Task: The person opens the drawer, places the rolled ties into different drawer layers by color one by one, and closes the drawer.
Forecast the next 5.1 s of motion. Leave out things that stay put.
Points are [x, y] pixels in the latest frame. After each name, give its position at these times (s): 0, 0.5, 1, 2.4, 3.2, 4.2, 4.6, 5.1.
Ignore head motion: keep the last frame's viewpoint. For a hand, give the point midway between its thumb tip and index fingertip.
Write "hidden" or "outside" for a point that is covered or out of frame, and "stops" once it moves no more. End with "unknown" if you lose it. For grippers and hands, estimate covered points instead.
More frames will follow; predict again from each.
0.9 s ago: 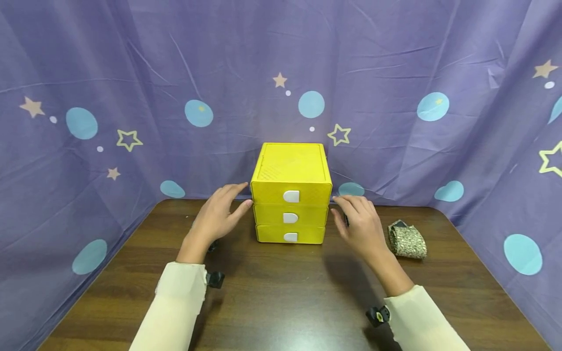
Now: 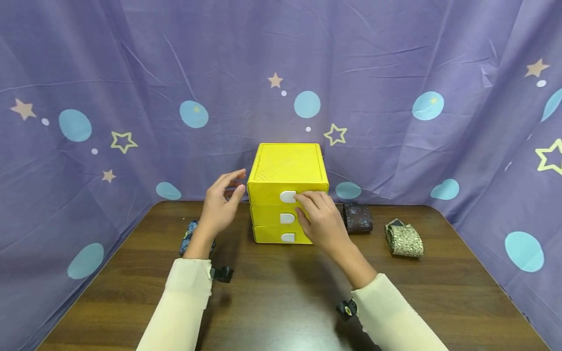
right hand: [290, 202] [278, 201] [276, 197] [277, 194] [277, 196] [277, 199] stops

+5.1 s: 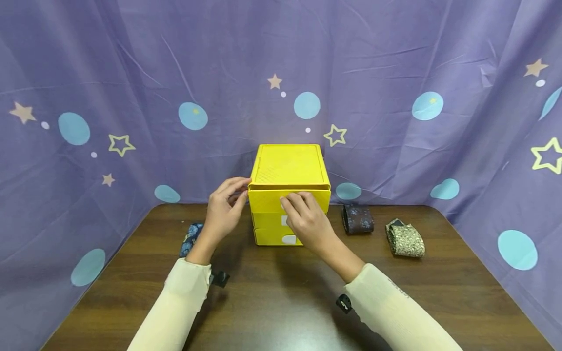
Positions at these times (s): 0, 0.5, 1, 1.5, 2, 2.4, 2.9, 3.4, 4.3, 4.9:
yellow plastic drawer with white handle: [290, 197] [289, 198] [290, 198] [290, 200] [290, 202] [290, 203] [290, 205] [290, 207] [290, 210] [290, 213]
right hand: [279, 203] [279, 205] [280, 206] [279, 209] [280, 211] [279, 214] [279, 217] [279, 220] [279, 225] [278, 230]

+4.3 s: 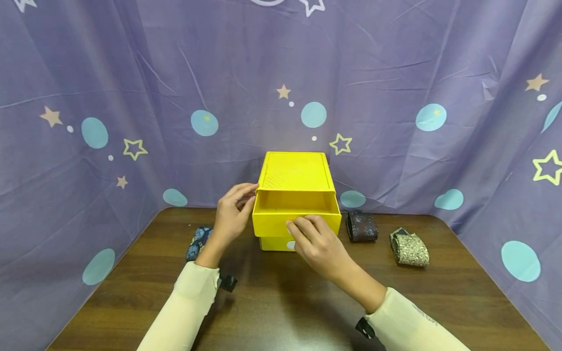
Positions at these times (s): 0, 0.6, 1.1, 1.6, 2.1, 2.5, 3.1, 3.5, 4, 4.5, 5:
yellow plastic drawer with white handle: [297, 214] [297, 216] [296, 218] [297, 218] [297, 219] [298, 221] [298, 223] [297, 223] [297, 225] [296, 228] [295, 231]
right hand: [286, 228] [285, 233] [285, 235] [286, 237] [286, 239] [285, 242] [285, 245] [286, 246] [285, 249] [283, 255] [282, 259]

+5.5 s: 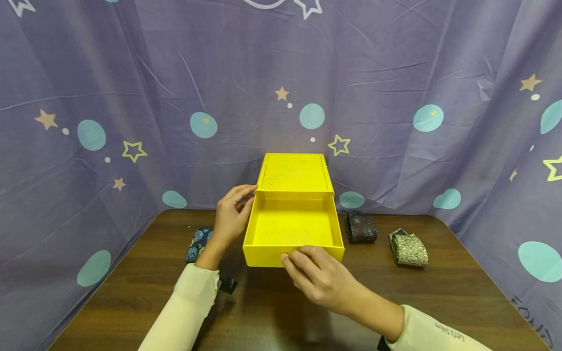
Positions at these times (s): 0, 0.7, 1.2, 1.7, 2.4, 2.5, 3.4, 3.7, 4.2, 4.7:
right hand: [278, 265] [279, 269] [280, 268] [292, 252] [341, 219] [349, 215] [377, 216] [381, 222] [389, 236] [392, 246]

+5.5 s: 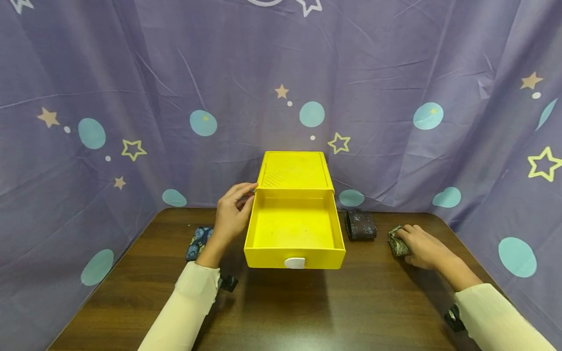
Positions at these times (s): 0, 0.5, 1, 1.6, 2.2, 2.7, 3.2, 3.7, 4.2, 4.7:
gold patterned rolled tie: [402, 242] [402, 237] [403, 225] [405, 208] [405, 189] [401, 177] [390, 171] [374, 170] [356, 172] [337, 179]
right hand: [394, 247] [393, 239] [397, 226] [400, 209] [401, 189] [397, 176] [386, 169] [370, 169] [353, 172] [336, 179]

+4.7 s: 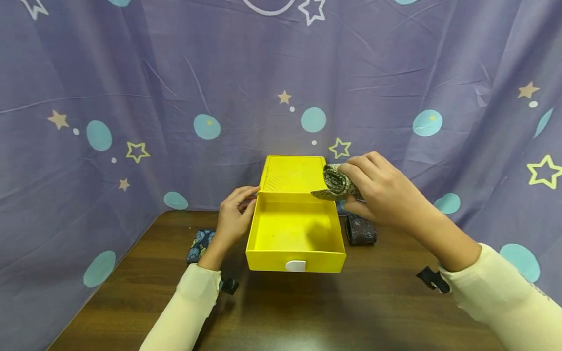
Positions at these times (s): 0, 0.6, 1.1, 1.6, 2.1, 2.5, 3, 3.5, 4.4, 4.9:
gold patterned rolled tie: [339, 181] [310, 196] [297, 207] [293, 214] [293, 222] [294, 224] stops
right hand: [337, 182] [306, 197] [292, 209] [287, 214] [282, 224] [279, 229] [282, 230] [286, 222] [279, 237] [275, 259]

